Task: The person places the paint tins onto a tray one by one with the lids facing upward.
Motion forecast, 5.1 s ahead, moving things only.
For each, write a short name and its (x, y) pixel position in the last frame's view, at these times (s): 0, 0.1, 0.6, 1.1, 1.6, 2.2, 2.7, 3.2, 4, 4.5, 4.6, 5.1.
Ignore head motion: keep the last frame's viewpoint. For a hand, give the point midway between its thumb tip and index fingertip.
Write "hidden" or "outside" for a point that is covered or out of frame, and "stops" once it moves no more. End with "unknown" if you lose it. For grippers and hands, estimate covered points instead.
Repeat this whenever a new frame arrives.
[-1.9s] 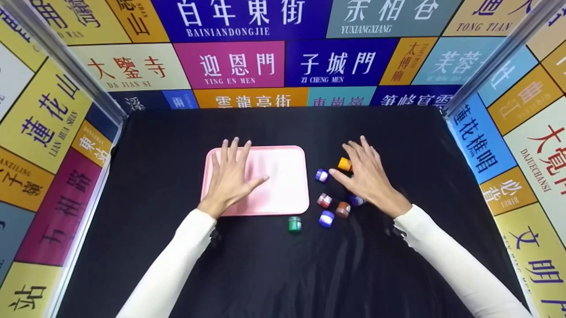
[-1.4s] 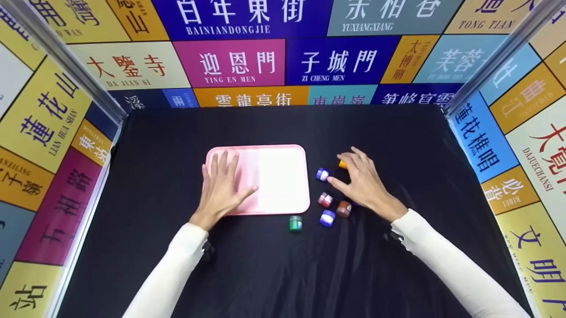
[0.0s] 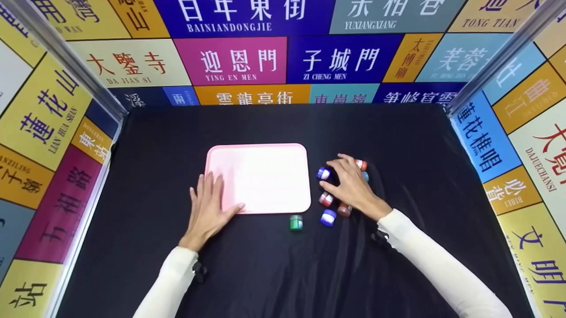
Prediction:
blue paint tin: (323, 173) (323, 173) (323, 173) (323, 173) (324, 173) (327, 171) (323, 168) (316, 165) (302, 162) (290, 163) (288, 164) (275, 166)
left hand: (238, 185) (237, 187) (229, 192) (224, 195) unknown
right hand: (329, 170) (329, 170) (326, 171) (326, 170) (327, 170) (330, 167) (326, 165) (320, 162) (305, 159) (294, 162) (292, 162) (279, 165)

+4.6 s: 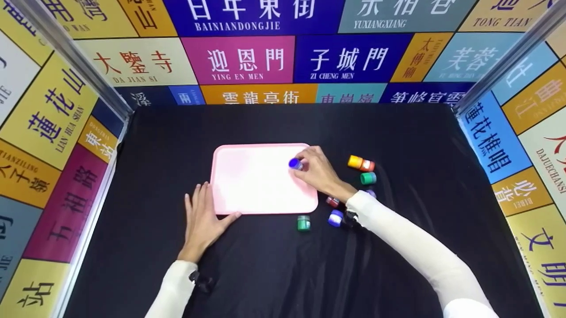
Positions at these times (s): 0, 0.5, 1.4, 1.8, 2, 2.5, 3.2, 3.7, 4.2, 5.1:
blue paint tin: (295, 164) (283, 166) (265, 168) (263, 166) (260, 164) (253, 164) stops
right hand: (299, 162) (287, 165) (269, 167) (267, 165) (264, 162) (257, 162) (260, 161) (275, 151) (291, 151) (321, 154)

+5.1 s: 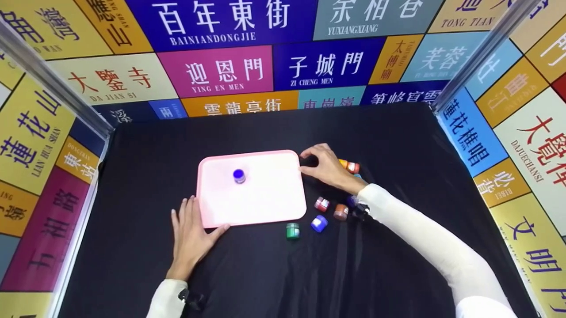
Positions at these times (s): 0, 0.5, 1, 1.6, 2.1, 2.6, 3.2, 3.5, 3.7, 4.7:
yellow paint tin: (343, 163) (343, 163) (343, 163) (343, 163) (340, 164) (340, 164) (340, 163) (337, 160) (334, 161) (306, 174)
right hand: (306, 159) (323, 157) (339, 154) (346, 159) (346, 162) (346, 162) (345, 160) (342, 158) (340, 158) (312, 169)

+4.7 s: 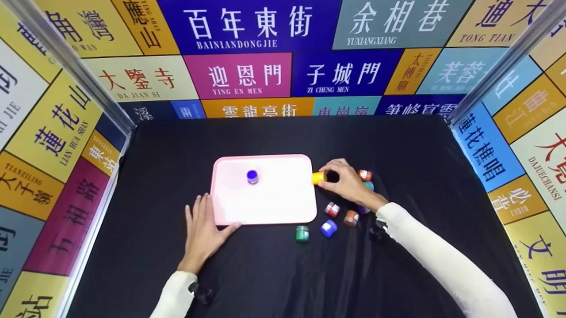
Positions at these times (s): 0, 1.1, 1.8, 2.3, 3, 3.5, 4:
yellow paint tin: (318, 178) (289, 190) (276, 196) (268, 199) (264, 202) stops
right hand: (324, 174) (292, 188) (279, 192) (272, 196) (268, 199) (279, 193) (301, 187)

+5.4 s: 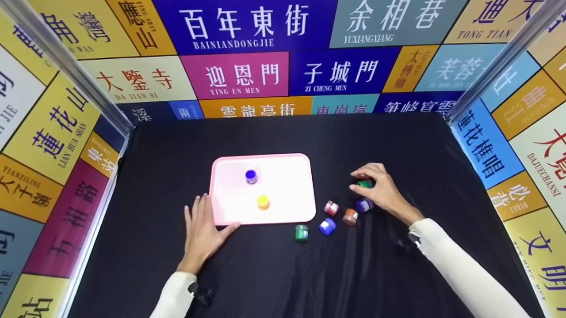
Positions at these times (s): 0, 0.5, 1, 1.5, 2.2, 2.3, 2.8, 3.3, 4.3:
light green paint tin: (364, 185) (364, 185) (365, 185) (365, 186) (366, 186) (366, 186) (365, 184) (365, 182) (348, 176)
right hand: (357, 178) (367, 181) (369, 182) (370, 184) (372, 185) (372, 185) (372, 183) (372, 180) (354, 173)

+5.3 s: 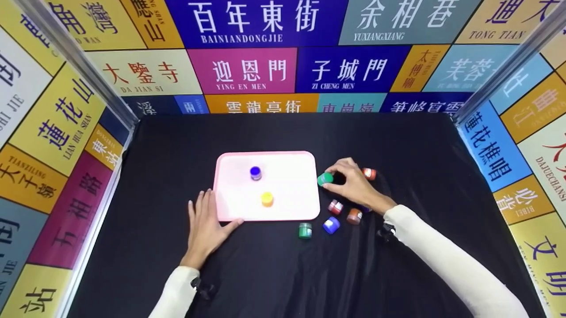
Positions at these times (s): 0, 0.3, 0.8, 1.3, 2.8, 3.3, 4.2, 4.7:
light green paint tin: (325, 178) (317, 181) (307, 185) (297, 189) (283, 195) stops
right hand: (330, 177) (320, 181) (311, 183) (301, 188) (289, 192) (302, 185) (343, 171) (363, 166)

